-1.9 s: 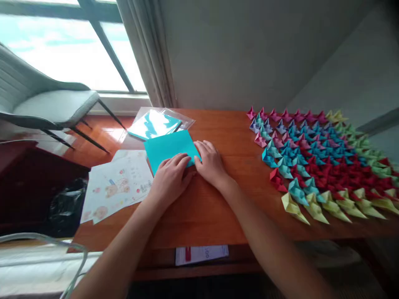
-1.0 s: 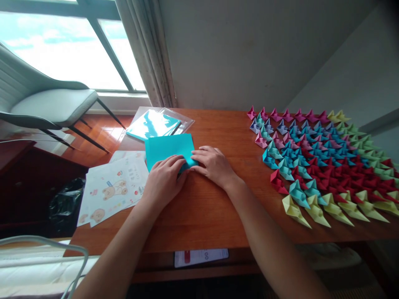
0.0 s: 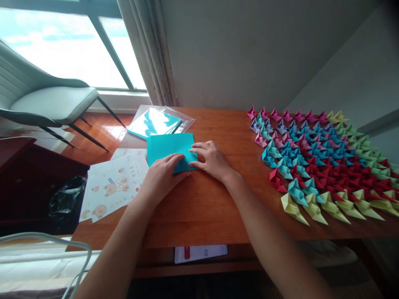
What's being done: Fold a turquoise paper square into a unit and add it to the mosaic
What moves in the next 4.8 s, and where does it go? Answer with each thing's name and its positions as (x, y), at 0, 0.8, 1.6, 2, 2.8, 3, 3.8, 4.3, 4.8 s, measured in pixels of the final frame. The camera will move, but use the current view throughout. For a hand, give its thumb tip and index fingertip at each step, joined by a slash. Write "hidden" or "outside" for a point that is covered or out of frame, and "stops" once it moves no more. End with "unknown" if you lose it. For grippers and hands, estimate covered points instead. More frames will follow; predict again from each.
turquoise paper square: hidden hidden (176, 148) (174, 149) (217, 147) (227, 173) (223, 189) (222, 194) (221, 196)
left hand: (189, 172)/(186, 157) (182, 165)/(187, 158) (183, 165)/(188, 160) (183, 165)/(189, 161) (171, 163)/(180, 157) (187, 169)/(194, 161) (188, 176)/(191, 163) (213, 217)/(219, 205) (212, 218)/(219, 206)
right hand: (190, 164)/(188, 153) (191, 156)/(191, 144) (192, 134)/(191, 134) (191, 134)/(188, 135) (237, 127)/(235, 126) (242, 152)/(242, 148) (240, 175)/(242, 158) (239, 208)/(234, 190) (229, 242)/(226, 211)

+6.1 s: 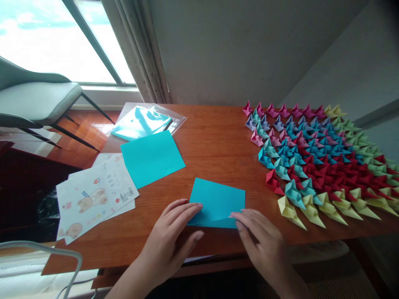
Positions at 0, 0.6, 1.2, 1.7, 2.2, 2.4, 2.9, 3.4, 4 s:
turquoise paper square: (217, 203) (218, 195) (216, 197) (214, 198) (214, 197) (214, 185) (215, 165) stops
left hand: (196, 230)/(202, 208) (199, 204)/(201, 181) (229, 236)/(226, 206) (231, 236)/(223, 203) (231, 235)/(223, 201) (228, 219)/(222, 189) (223, 190)/(220, 170) (196, 149)/(195, 149) (178, 145)/(183, 139)
right hand: (240, 225)/(231, 219) (236, 192)/(234, 179) (235, 196)/(233, 186) (229, 192)/(228, 180) (234, 187)/(231, 188) (232, 176)/(229, 178) (231, 158)/(229, 159) (238, 156)/(239, 155) (239, 160)/(240, 159)

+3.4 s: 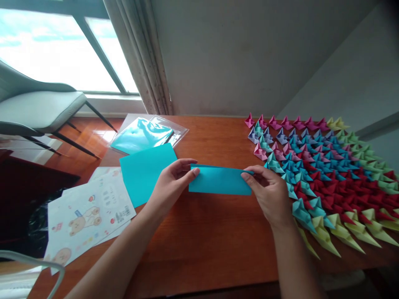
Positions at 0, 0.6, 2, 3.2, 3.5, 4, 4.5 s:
left hand: (199, 167)/(198, 164) (180, 162)/(185, 155) (201, 174)/(197, 170) stops

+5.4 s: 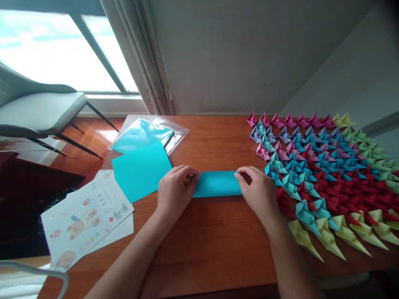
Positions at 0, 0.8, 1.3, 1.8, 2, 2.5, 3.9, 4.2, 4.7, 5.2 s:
turquoise paper square: (218, 184) (217, 185) (214, 184) (216, 181) (215, 181) (217, 185) (216, 178) stops
left hand: (195, 176)/(197, 177) (198, 176)/(203, 176) (204, 181)/(208, 178) (212, 187)/(211, 187) (211, 188)/(211, 187) (211, 189)/(212, 183) (215, 193)/(216, 195) (215, 191)/(215, 192) (201, 177)/(205, 175) (216, 191)/(220, 189)
right hand: (237, 174)/(236, 176) (235, 174)/(233, 174) (226, 175)/(226, 178) (220, 182)/(223, 180) (223, 182)/(223, 181) (249, 186)/(243, 178) (226, 186)/(223, 184) (226, 188)/(221, 188) (234, 183)/(231, 183) (228, 190)/(221, 188)

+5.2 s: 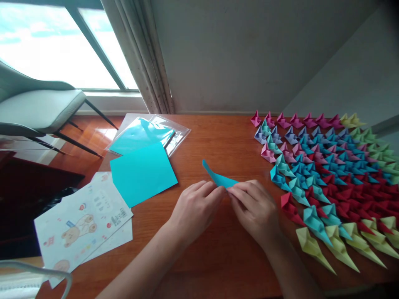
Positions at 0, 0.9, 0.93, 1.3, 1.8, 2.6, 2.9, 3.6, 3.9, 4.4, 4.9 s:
turquoise paper square: (222, 179) (223, 179) (224, 180) (233, 192) (233, 201) (233, 203) (227, 201) (233, 194) (234, 200) (230, 197) (228, 199)
left hand: (220, 196)/(224, 194) (216, 189)/(218, 192) (217, 190)/(219, 193) (222, 196)/(224, 195) (223, 195)/(229, 191) (225, 196)/(231, 193) (219, 192)/(225, 189) (215, 187)/(216, 185) (215, 188)/(213, 191) (223, 185)/(217, 184) (221, 183)/(214, 186)
right hand: (233, 195)/(225, 192) (246, 193)/(242, 191) (246, 193)/(242, 192) (244, 188)/(241, 189) (236, 188)/(234, 185) (238, 186)/(235, 187) (236, 188)/(234, 191) (247, 188)/(243, 190) (245, 192)/(239, 192) (245, 187)/(243, 189) (243, 188)/(240, 190)

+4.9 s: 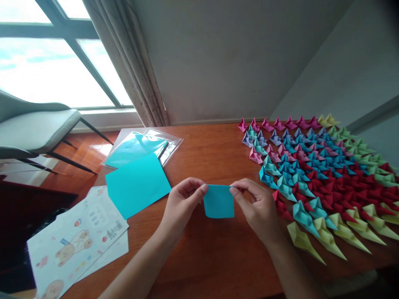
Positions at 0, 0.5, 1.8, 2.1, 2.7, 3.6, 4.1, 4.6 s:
turquoise paper square: (219, 201) (222, 201) (228, 193) (231, 190) (223, 198) (225, 198) (216, 199) (216, 199)
left hand: (211, 186)/(206, 190) (215, 191)/(209, 200) (217, 199)/(208, 213) (215, 197)/(209, 204) (217, 210)/(227, 187) (225, 232)/(223, 181) (204, 197)/(209, 193) (202, 202)/(211, 189)
right hand: (232, 189)/(230, 192) (235, 189)/(233, 193) (243, 184)/(242, 183) (246, 180)/(245, 179) (234, 183)/(228, 187) (236, 183)/(234, 176) (234, 185)/(230, 178) (233, 187)/(230, 179)

